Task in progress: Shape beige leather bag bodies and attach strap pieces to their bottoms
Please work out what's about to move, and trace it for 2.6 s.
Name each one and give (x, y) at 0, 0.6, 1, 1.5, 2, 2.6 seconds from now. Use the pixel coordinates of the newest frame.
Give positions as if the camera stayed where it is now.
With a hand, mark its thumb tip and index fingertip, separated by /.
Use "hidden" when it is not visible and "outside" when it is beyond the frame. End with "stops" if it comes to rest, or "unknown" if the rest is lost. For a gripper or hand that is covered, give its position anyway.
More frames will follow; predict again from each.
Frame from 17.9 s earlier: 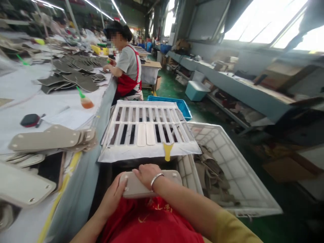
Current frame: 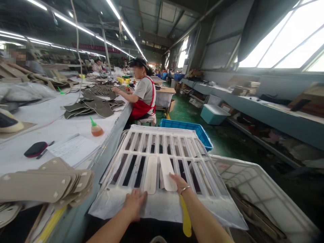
cream oblong bottom insert with fabric lining: hidden (173, 214) outside hidden outside outside
left hand: (137, 220)/(146, 191) (132, 193)/(139, 176) outside unknown

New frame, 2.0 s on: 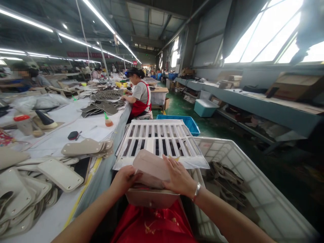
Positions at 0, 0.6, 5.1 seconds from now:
beige leather bag body with handle: (153, 197) (152, 197) (148, 206)
cream oblong bottom insert with fabric lining: (153, 169) (147, 177) (151, 188)
left hand: (141, 174)/(137, 180) (125, 177)/(129, 177) (127, 181)/(123, 188)
right hand: (165, 182)/(163, 157) (160, 185)/(150, 166) (182, 176)/(183, 188)

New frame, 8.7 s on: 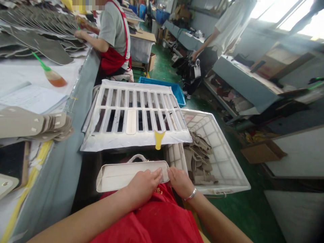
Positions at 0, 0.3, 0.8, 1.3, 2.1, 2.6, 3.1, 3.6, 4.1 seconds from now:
beige leather bag body with handle: (133, 179) (132, 179) (132, 178) (140, 180) (138, 179) (144, 183) (141, 182) (140, 180) (134, 179)
cream oblong bottom insert with fabric lining: (133, 175) (132, 175) (132, 175) (140, 176) (138, 175) (144, 180) (141, 179) (140, 177) (134, 176)
left hand: (152, 182)/(163, 175) (152, 181)/(163, 174) (152, 180)/(162, 174) (120, 178)/(121, 167) (115, 169)/(103, 172) (150, 167)/(156, 166) (150, 171)/(153, 171) (142, 170)/(148, 168) (128, 170)/(139, 167)
right hand: (169, 171)/(169, 176) (169, 166)/(169, 173) (167, 168)/(169, 171) (163, 170)/(169, 173) (169, 168)/(172, 169) (164, 166)/(160, 166) (163, 169)/(160, 169) (154, 166)/(156, 163) (141, 166)/(146, 162)

